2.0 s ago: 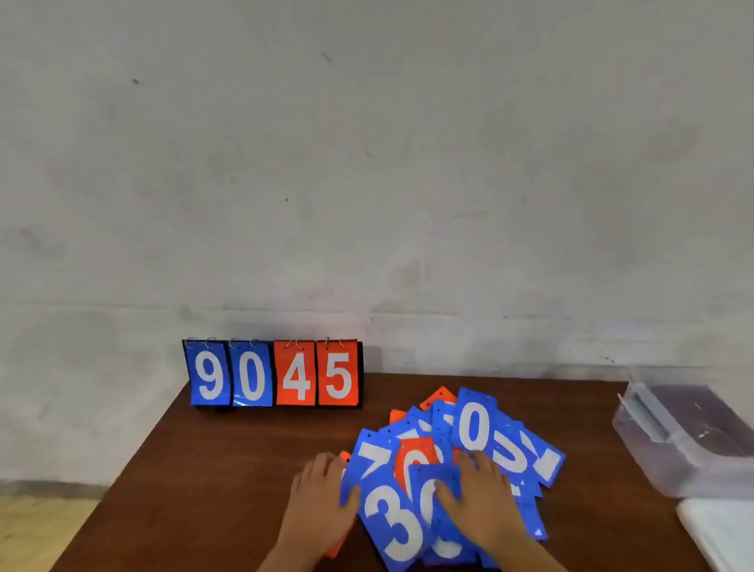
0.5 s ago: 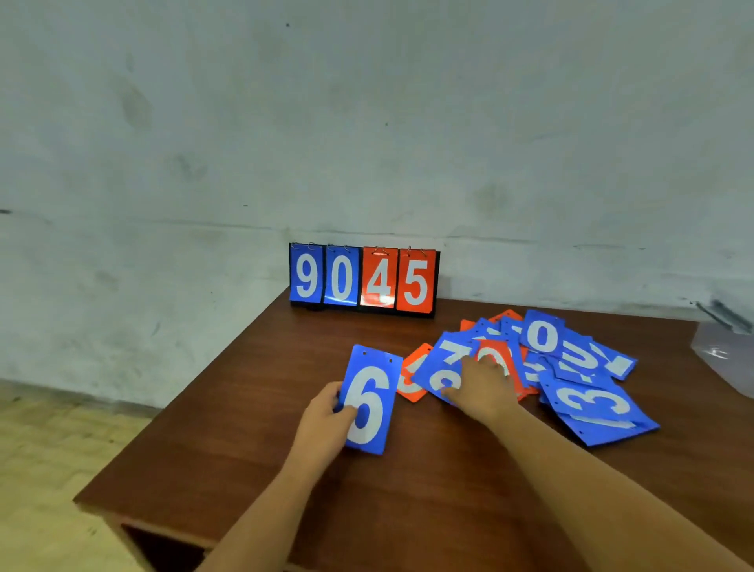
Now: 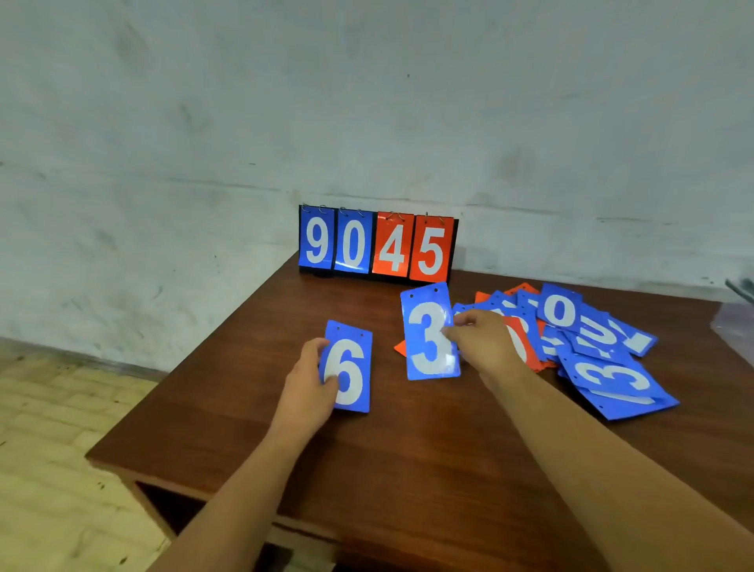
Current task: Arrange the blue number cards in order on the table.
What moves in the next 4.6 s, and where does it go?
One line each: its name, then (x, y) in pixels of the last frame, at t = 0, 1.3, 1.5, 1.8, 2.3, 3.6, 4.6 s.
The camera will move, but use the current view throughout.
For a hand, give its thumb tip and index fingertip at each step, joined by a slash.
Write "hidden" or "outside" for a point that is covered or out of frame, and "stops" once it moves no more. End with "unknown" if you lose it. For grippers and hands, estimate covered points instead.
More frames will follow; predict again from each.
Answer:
blue 6 card: (345, 367) (307, 369) (307, 369) (307, 369) (307, 369) (263, 446) (406, 416)
blue 3 card: (429, 331) (349, 381) stops
blue 7 card: (471, 313) (463, 329) (441, 332) (389, 327) (296, 336) (345, 370) (470, 394)
left hand: (333, 371)/(326, 338) (423, 363)/(424, 352) (419, 321)/(424, 339) (372, 340)/(375, 332) (288, 360)/(285, 349) (265, 436)/(252, 400) (379, 425)/(375, 403)
right hand: (448, 327)/(451, 326) (466, 347)/(463, 344) (466, 356)/(466, 334) (428, 364)/(421, 342) (318, 339)/(324, 340) (362, 390)/(363, 390) (501, 415)/(502, 407)

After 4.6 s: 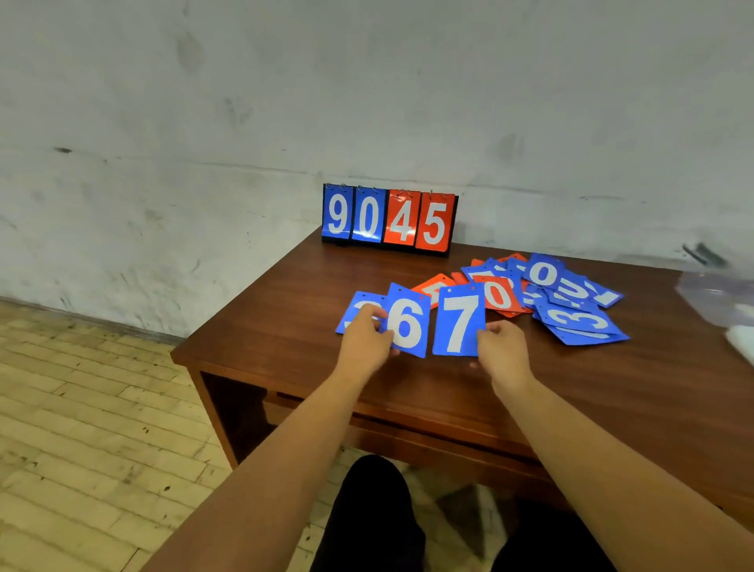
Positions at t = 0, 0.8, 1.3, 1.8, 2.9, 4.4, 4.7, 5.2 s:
blue 6 card: (406, 321) (451, 332) (451, 331) (451, 331) (451, 331) (448, 329) (453, 325) (456, 325)
blue 7 card: (458, 320) (497, 341) stops
red 5 card: (434, 288) (434, 288) (441, 288) (429, 262) (353, 317) (431, 389) stops
red 0 card: (498, 294) (498, 294) (495, 289) (490, 242) (289, 320) (253, 337) stops
left hand: (388, 333)/(385, 318) (438, 320)/(430, 314) (441, 298)/(416, 277) (422, 259)/(417, 255) (276, 303)/(264, 296) (426, 338)/(436, 334) (429, 332)/(440, 328) (461, 292)/(466, 281)
right hand: (480, 332)/(482, 328) (517, 327)/(529, 331) (476, 304)/(502, 292) (505, 263)/(507, 257) (381, 299)/(376, 305) (442, 373)/(444, 356) (446, 370)/(445, 357) (503, 304)/(511, 290)

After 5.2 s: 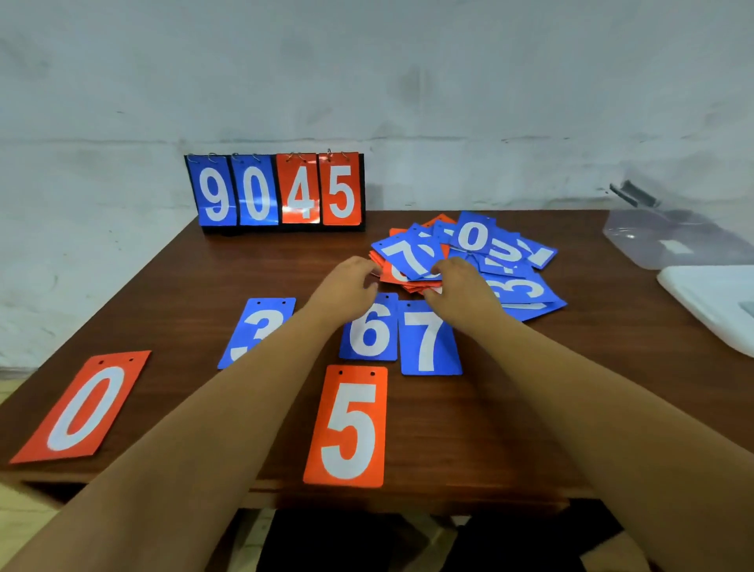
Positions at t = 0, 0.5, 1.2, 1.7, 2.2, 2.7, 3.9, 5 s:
red 0 card: hidden hidden (364, 215) (363, 289) (351, 308) (144, 364) (113, 385) (113, 385)
blue 7 card: (404, 254) (410, 255) (376, 261) (422, 287) (412, 309) (288, 335) (237, 353) (436, 345)
blue 8 card: (424, 246) (433, 248) (406, 242) (394, 312) (375, 345) (236, 391) (90, 424) (343, 387)
left hand: (375, 281)/(381, 265) (394, 272)/(395, 257) (375, 271)/(375, 260) (363, 297)/(349, 290) (341, 327)/(336, 317) (85, 387)/(79, 370) (127, 399)/(127, 390) (346, 347)/(328, 335)
right hand: (426, 288)/(435, 268) (418, 270)/(416, 266) (419, 272)/(422, 250) (444, 284)/(446, 284) (428, 308)/(428, 314) (309, 333)/(309, 343) (261, 344)/(264, 345) (450, 326)/(463, 327)

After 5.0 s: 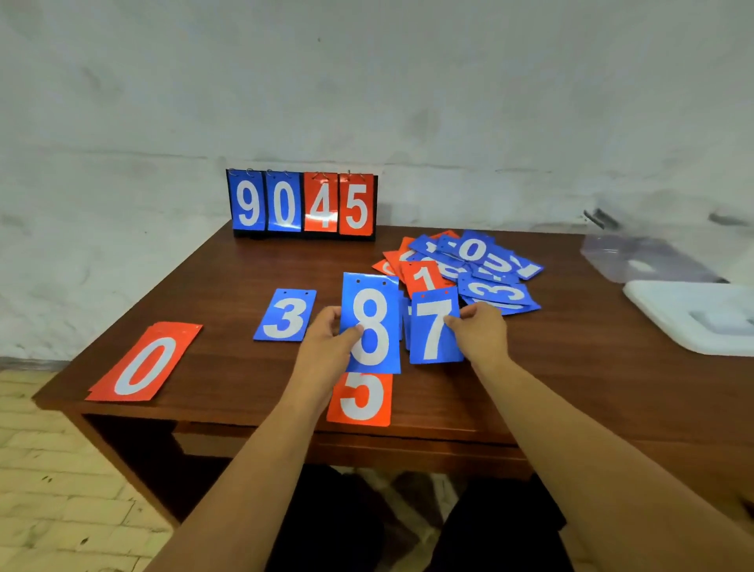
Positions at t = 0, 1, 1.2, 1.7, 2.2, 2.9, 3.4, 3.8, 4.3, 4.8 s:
blue 8 card: (371, 323) (490, 338) (490, 342) (483, 328) stops
blue 3 card: (495, 291) (495, 291) (495, 291) (495, 291) (486, 288) (488, 274) (464, 306) (433, 314) (327, 299) (289, 316)
blue 4 card: (507, 308) (507, 308) (507, 308) (507, 308) (499, 300) (485, 284) (462, 345) (410, 333) (271, 330) (244, 330)
left hand: (364, 318)/(350, 309) (443, 333)/(437, 310) (444, 334)/(440, 314) (466, 338)/(454, 316) (469, 338)/(454, 315) (480, 262)/(488, 273) (458, 303)/(446, 297) (401, 302)/(395, 297) (257, 300)/(260, 305) (237, 311)/(236, 312)
right hand: (446, 313)/(457, 315) (501, 328)/(516, 320) (496, 328)/(514, 326) (500, 300)/(510, 310) (502, 299)/(502, 289) (490, 300)/(485, 293) (476, 307)/(482, 308) (439, 316)/(452, 326) (348, 294)/(350, 297) (306, 308)/(317, 308)

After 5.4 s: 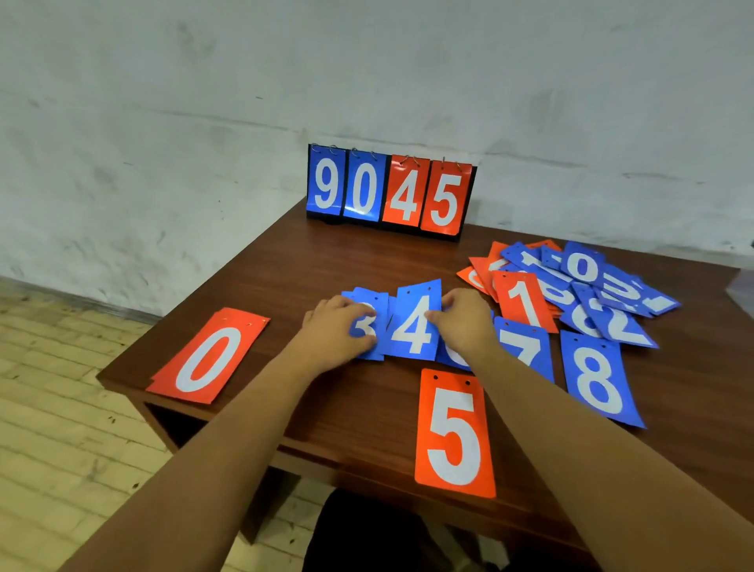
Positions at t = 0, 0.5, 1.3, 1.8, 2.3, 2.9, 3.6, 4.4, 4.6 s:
blue 3 card: (365, 324) (353, 305) stops
red 1 card: (523, 301) (523, 301) (535, 272) (474, 241) (471, 257) (458, 261) (510, 238) (476, 260) (481, 249)
red 3 card: hidden hidden hidden hidden hidden (510, 260) (490, 253) (549, 246) (531, 248)
left hand: (372, 332)/(373, 310) (356, 308)/(365, 294) (506, 285)/(507, 276) (458, 255)/(460, 249) (456, 260)/(455, 258) (454, 269)/(454, 258) (485, 266)/(474, 246) (471, 259)/(466, 251) (480, 256)/(480, 250)
right hand: (430, 307)/(439, 309) (437, 305)/(453, 295) (556, 272)/(556, 272) (518, 288)/(528, 274) (536, 272)/(534, 271) (559, 251)/(553, 244) (504, 279)/(529, 273) (569, 262)/(565, 272) (540, 266)/(543, 271)

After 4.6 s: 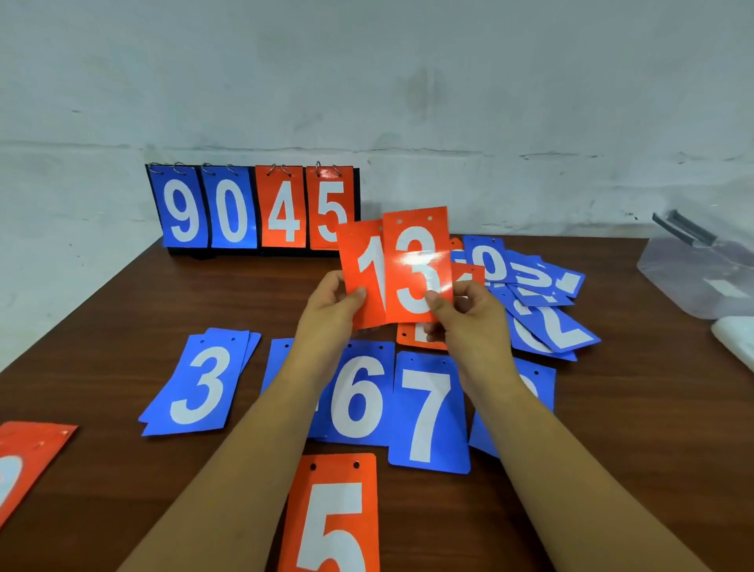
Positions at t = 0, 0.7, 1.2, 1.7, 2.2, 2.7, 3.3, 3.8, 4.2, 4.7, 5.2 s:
red 5 card: (331, 527) (331, 527) (331, 527) (331, 527) (331, 527) (331, 527) (330, 515) (333, 512) (355, 516) (365, 541) (365, 541)
red 1 card: (366, 272) (222, 350) (97, 356) (18, 413) (65, 523) (55, 523) stops
red 3 card: (417, 265) (344, 317) (240, 365) (137, 397) (130, 447) outside (211, 557) (190, 546) (242, 556) (266, 569) (266, 569)
left hand: (362, 284)/(363, 275) (186, 366)/(187, 346) (29, 386)/(47, 358) outside outside/(18, 502) outside/(95, 560) (182, 544)/(205, 500) (202, 545)/(202, 488) (258, 546)/(252, 491) (341, 371)/(339, 350) (389, 334)/(391, 327)
right hand: (431, 286)/(436, 292) (371, 338)/(365, 335) (275, 378)/(280, 363) (179, 404)/(186, 390) (168, 456)/(181, 436) (204, 484)/(209, 483) outside/(270, 531) outside/(278, 510) (289, 571)/(306, 508) (426, 374)/(434, 335) (433, 350)/(441, 329)

